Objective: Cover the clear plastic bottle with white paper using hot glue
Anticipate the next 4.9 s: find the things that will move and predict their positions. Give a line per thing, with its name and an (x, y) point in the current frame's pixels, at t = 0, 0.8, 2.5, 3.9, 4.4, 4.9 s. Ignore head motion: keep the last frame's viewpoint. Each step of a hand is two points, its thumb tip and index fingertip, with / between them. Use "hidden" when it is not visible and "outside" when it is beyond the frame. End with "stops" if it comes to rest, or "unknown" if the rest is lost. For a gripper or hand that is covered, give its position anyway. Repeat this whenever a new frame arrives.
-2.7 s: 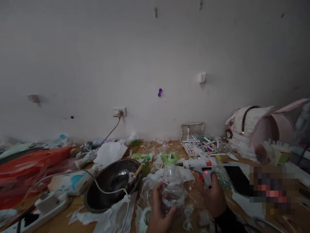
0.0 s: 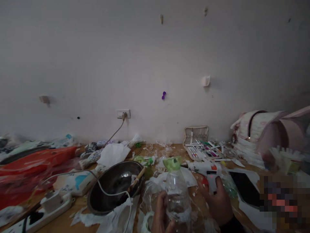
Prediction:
white hot glue gun: (208, 170) (207, 172) (205, 172) (206, 176) (205, 175) (197, 179)
left hand: (171, 218)/(169, 189) (173, 212)/(173, 188) (169, 207)/(169, 190) (171, 208)/(175, 193) unknown
right hand: (199, 180)/(208, 184) (198, 182)/(206, 185) (203, 181)/(204, 183) (200, 182)/(206, 190) (200, 184)/(205, 189) (194, 184)/(195, 184)

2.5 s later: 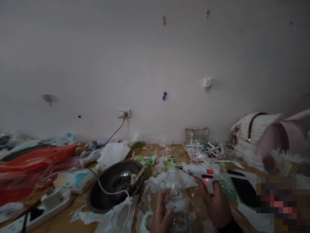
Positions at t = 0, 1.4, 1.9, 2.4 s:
clear plastic bottle: (176, 195) (175, 194) (174, 198) (173, 201)
white hot glue gun: (204, 173) (205, 177) (204, 176) (196, 180)
left hand: (168, 207)/(168, 190) (170, 209)/(174, 193) unknown
right hand: (202, 182)/(203, 184) (199, 183)/(205, 191) (199, 185)/(204, 190) (194, 185)/(194, 185)

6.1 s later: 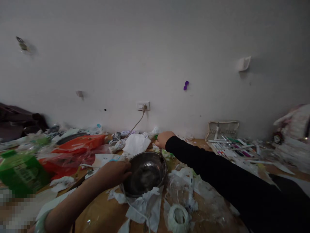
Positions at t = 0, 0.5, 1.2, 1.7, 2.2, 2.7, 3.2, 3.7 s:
clear plastic bottle: (201, 194) (201, 194) (217, 205) (212, 189) (217, 191) (206, 181) (220, 195) (216, 192)
wooden-handled paintbrush: (160, 150) (162, 143) (234, 144) (258, 145) (242, 158) (262, 203) (250, 157) (245, 150)
left hand: (129, 172)/(128, 175) (143, 175)/(141, 180) (222, 205)/(207, 195) (211, 200)/(199, 181) (207, 201)/(202, 181) (197, 186)/(199, 177) (200, 198)/(207, 190) (198, 198)/(204, 183)

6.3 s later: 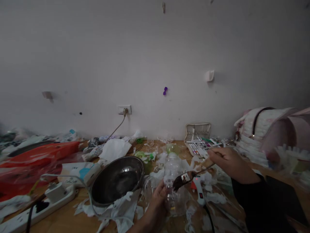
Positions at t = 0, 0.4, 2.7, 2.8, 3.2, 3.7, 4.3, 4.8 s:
clear plastic bottle: (174, 181) (174, 182) hidden hidden hidden (171, 178) (182, 189) (178, 190)
wooden-handled paintbrush: (194, 174) (197, 144) (140, 172) stops
white paper sheet: (115, 149) (115, 149) (114, 151) (114, 151) (120, 140) (145, 109) (160, 122) (151, 126)
long white paper strip: hidden hidden hidden hidden hidden (110, 139) (129, 144) (124, 147)
right hand: (206, 151)/(218, 162) (218, 140)/(221, 152) (114, 142)/(117, 140) (116, 142)/(118, 141) (121, 132)/(123, 130) (157, 95)/(158, 96) (170, 109)/(170, 110) (163, 113)/(166, 114)

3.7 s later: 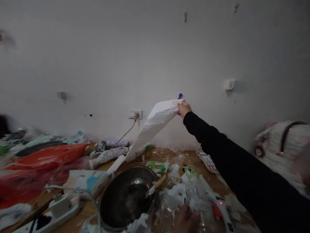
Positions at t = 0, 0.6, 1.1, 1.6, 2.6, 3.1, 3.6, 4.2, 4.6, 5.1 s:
clear plastic bottle: (199, 203) (211, 217) outside stops
white paper sheet: (161, 115) (178, 131) (171, 136) (171, 147) (178, 146) (218, 155) (247, 193) (245, 167) (237, 173) (234, 172)
long white paper strip: (133, 150) (163, 162) (160, 167) (154, 168) (169, 144) (126, 169) stops
left hand: (197, 211)/(199, 204) (205, 228)/(188, 201) (186, 181)/(162, 160) (164, 142)/(166, 141) (170, 134)/(169, 133) (151, 126)/(147, 130) (223, 163)/(220, 176) (235, 194)/(238, 178) (233, 192)/(232, 183) (225, 185)/(230, 179)
right hand: (175, 101)/(175, 102) (189, 117)/(190, 119) (185, 122)/(189, 124) (186, 123)/(177, 139) (176, 140)/(178, 140) (215, 143)/(212, 145) (249, 163)/(253, 167) (236, 181)/(231, 180) (239, 186)/(237, 184) (236, 180)/(235, 182)

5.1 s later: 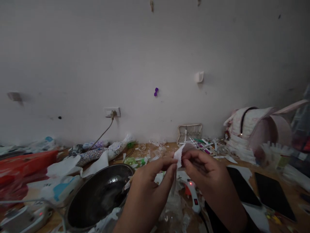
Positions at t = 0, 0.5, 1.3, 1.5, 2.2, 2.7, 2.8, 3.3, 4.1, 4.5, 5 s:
white paper sheet: (182, 154) (183, 153) (183, 158) (183, 158) (183, 158) (184, 156) (184, 156) (184, 157) (181, 182) (185, 178) (178, 182)
left hand: (175, 167)/(180, 161) (177, 169)/(183, 160) (177, 171)/(185, 168) (176, 170)/(184, 165) (176, 171)/(183, 173) (177, 169)/(182, 171) (178, 171)/(182, 172) (175, 170)/(180, 173) (165, 158)/(166, 161) (169, 154)/(167, 156) (169, 163)/(167, 165)
right hand: (183, 161)/(181, 163) (182, 162)/(177, 161) (183, 168)/(190, 170) (183, 167)/(192, 171) (182, 170)/(187, 171) (183, 169)/(188, 171) (183, 169)/(189, 172) (183, 171)/(189, 176) (191, 164)/(178, 165) (189, 166)/(177, 163) (189, 172)/(181, 173)

